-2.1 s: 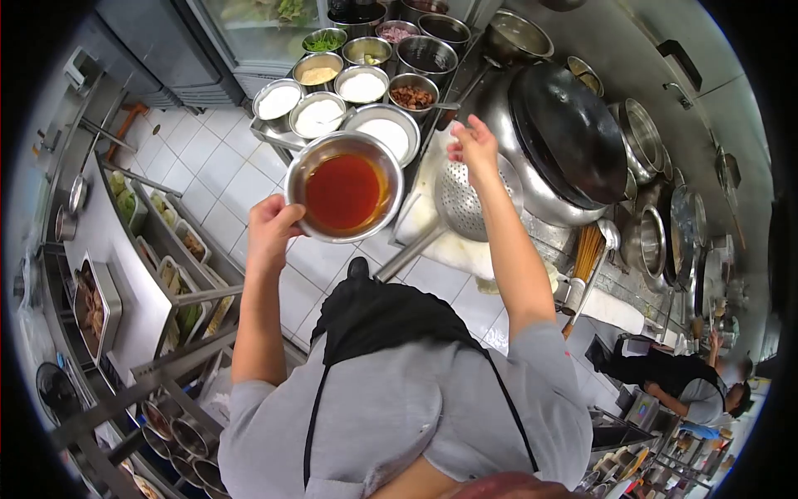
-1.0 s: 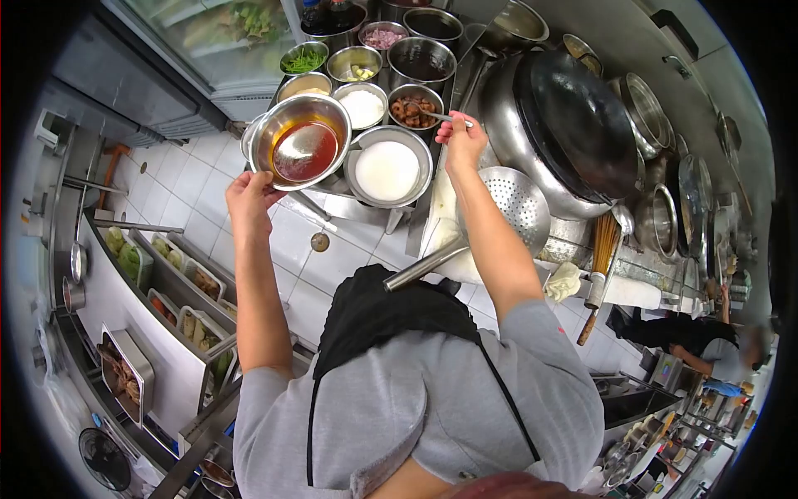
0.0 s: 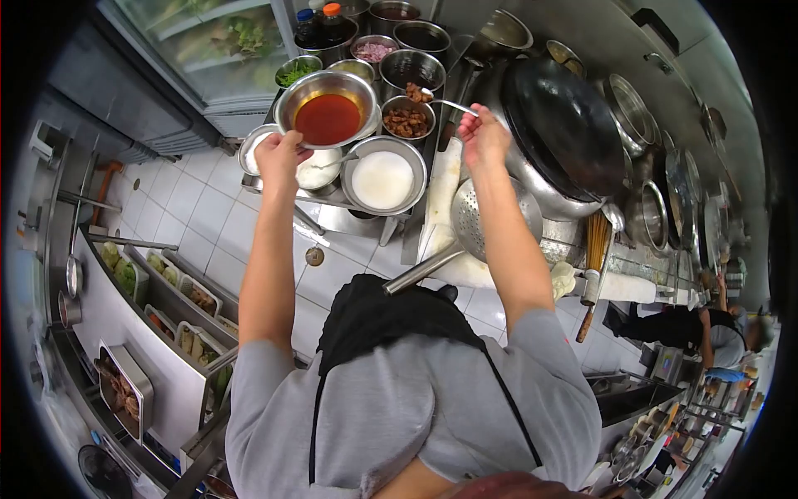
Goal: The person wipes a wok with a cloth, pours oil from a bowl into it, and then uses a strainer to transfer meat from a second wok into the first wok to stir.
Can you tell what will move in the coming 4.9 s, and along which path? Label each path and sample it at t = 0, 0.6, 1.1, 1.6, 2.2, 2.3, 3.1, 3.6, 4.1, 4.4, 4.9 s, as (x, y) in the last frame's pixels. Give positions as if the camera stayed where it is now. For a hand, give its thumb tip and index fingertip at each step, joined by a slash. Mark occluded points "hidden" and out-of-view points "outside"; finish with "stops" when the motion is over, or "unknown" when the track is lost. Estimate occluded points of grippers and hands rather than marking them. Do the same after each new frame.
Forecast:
small steel sauce bowl: (327, 110) (362, 108) (378, 109) (494, 165) (591, 197) (603, 199) (603, 133) (628, 121) (629, 139) (614, 150) (618, 157)
small metal spoon: (446, 102) (438, 88) (437, 136) (414, 131) stops
left hand: (297, 133)/(296, 140) (328, 124)/(330, 130) (339, 125)/(339, 129) (450, 161)/(445, 165) (560, 184)/(557, 192) (561, 189)/(558, 196) (487, 213)/(488, 218) (464, 212)/(464, 218) (556, 209)/(549, 218) (606, 220)/(604, 202) (606, 205)/(595, 203)
right hand: (481, 107)/(474, 107) (456, 96)/(451, 91) (456, 138)/(461, 136) (537, 188)/(538, 195) (619, 222)/(623, 228) (630, 223)/(633, 228) (618, 146)/(620, 147) (638, 137)/(639, 134) (640, 161)/(643, 155) (626, 166)/(628, 159) (626, 176)/(628, 169)

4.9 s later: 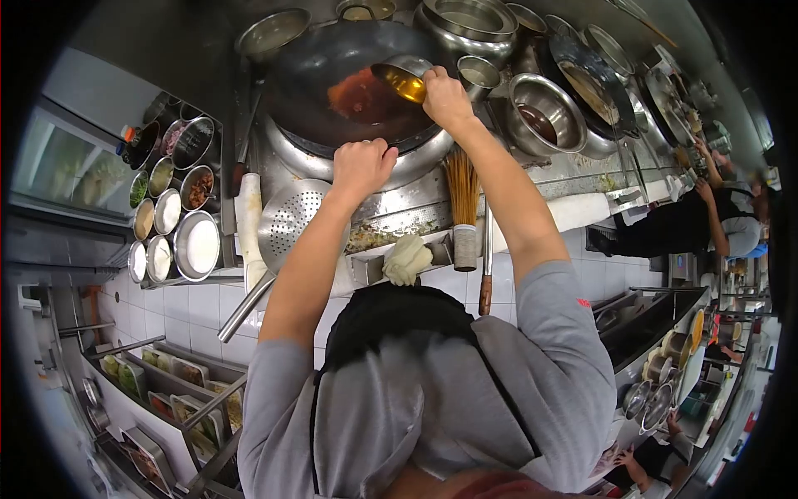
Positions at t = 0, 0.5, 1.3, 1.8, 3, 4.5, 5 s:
small steel sauce bowl: (404, 79) (354, 109) (399, 93) (444, 89) (593, 466) hidden (617, 452)
left hand: (394, 151)/(378, 157) (384, 154)/(372, 158) (389, 152)/(378, 159) (386, 152)/(373, 158) (393, 150)/(374, 144) (396, 169)/(387, 145) (406, 157)/(389, 143)
right hand: (432, 92)/(431, 81) (396, 108)/(396, 102) (410, 110)/(408, 100) (460, 106)/(463, 109) (580, 459)/(578, 457) (483, 264)/(485, 251) (594, 223)/(589, 227)

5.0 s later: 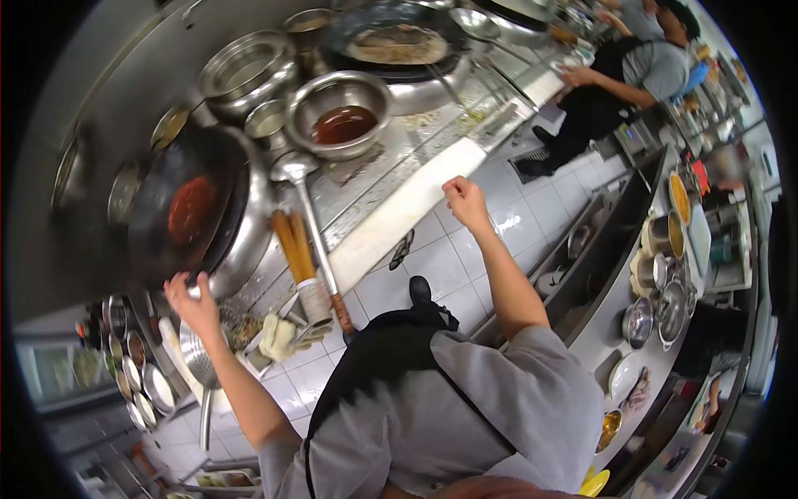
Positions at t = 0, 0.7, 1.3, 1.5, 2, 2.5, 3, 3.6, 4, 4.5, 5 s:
long-handled wire mesh strainer: (401, 44) (399, 39) (405, 5) (416, 4) (391, 10) (400, 10) (428, 24) (451, 26) (427, 22) (425, 27) (450, 31)
left hand: (201, 276)/(186, 274) (217, 253)/(201, 250) (410, 253)/(409, 252) (396, 253)/(394, 251) (406, 254)/(402, 252) (400, 262)/(396, 259) (406, 256)/(402, 252) (404, 255)/(401, 250) (406, 256)/(403, 251) (411, 255)/(408, 252) (405, 258)/(402, 255)
right hand: (446, 187)/(446, 194) (449, 103)/(455, 85) (487, 40)/(483, 36) (485, 36)/(479, 31) (459, 37)/(454, 36) (472, 40)/(467, 35) (531, 45)/(518, 33) (576, 43)/(557, 32) (530, 40)/(519, 30) (542, 60)/(529, 46) (560, 84)/(546, 68)

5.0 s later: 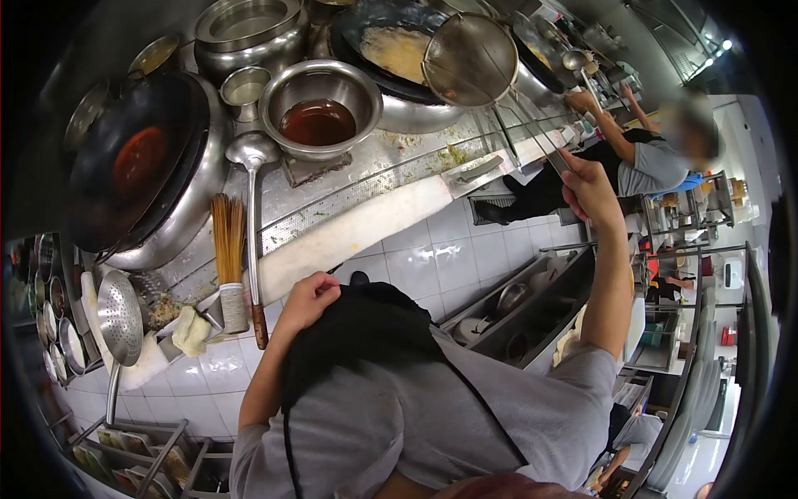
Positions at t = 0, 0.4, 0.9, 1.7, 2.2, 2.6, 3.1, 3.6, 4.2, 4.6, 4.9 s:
long-handled wire mesh strainer: (470, 61) (468, 38) (425, 50) (405, 27) (417, 22) (413, 24) (412, 22) (421, 10) (401, 28) (418, 15) (410, 18)
left hand: (338, 291)/(335, 285) (338, 295)/(337, 290) (333, 301)/(332, 294) (316, 324)/(315, 326) (288, 346)/(285, 352) (290, 340)/(290, 341) (289, 341)/(289, 344) (289, 344)/(289, 344) (289, 340)/(289, 342) (285, 333)/(284, 334) (288, 339)/(290, 343)
right hand: (565, 175)/(559, 150) (542, 129)/(539, 110) (451, 109)/(449, 102) (459, 109)/(454, 87) (465, 99)/(464, 87) (463, 97)/(457, 86) (466, 96)/(461, 77) (477, 80)/(471, 62) (467, 106)/(461, 89) (469, 86)/(467, 74) (477, 90)/(470, 72)

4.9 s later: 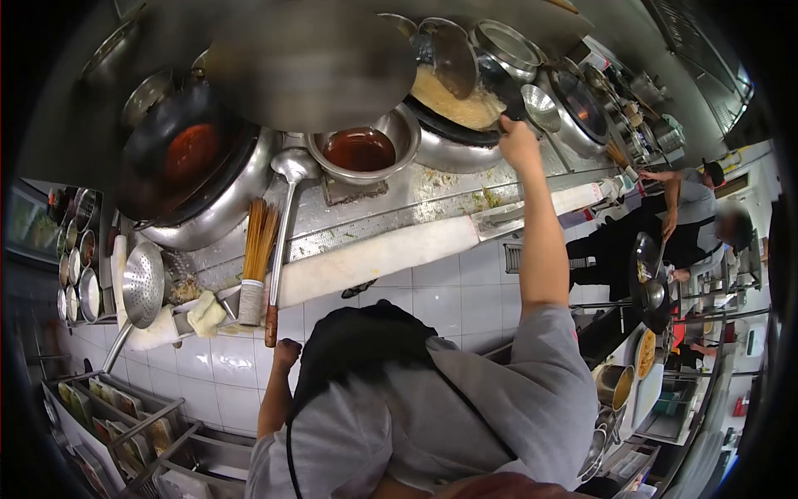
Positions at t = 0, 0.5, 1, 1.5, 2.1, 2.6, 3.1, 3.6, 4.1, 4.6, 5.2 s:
long-handled wire mesh strainer: (449, 57) (436, 63) (451, 58) (448, 47) (484, 51) (434, 64) (479, 54) (442, 58) (450, 47) (470, 68) (470, 58)
right hand: (507, 134)/(503, 116) (509, 147)/(501, 127) (510, 132)/(505, 110) (501, 142)/(497, 118) (514, 138)/(513, 121) (504, 141)/(498, 121) (519, 147)/(518, 130) (503, 138)/(502, 120) (519, 130)/(514, 114) (521, 140)/(521, 126) (515, 126)/(514, 115)

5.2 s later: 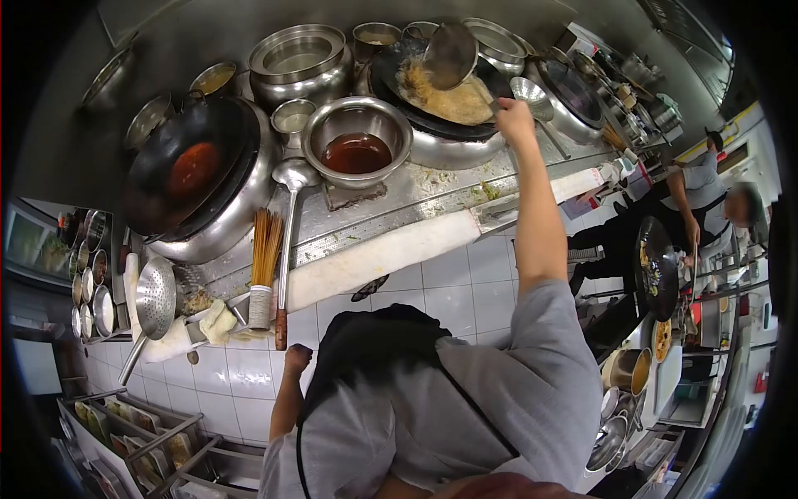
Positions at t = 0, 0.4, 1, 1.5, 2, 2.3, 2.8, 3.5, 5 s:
long-handled wire mesh strainer: (450, 55) (491, 71) (446, 78) (428, 60) (441, 67) (430, 60) (441, 50) (432, 55) (447, 61)
left hand: (308, 353)/(309, 354) (309, 360)/(307, 363) (306, 347)/(306, 353) (309, 350)/(307, 354) (327, 333)/(328, 332) (334, 312)/(336, 301) unknown
right hand: (502, 115)/(500, 105) (516, 130)/(514, 127) (476, 146)/(473, 141) (488, 141)/(485, 122) (516, 156)/(508, 135) (493, 124)/(487, 108) (497, 124)/(494, 110) (488, 116)/(485, 105) (518, 136)/(514, 121)

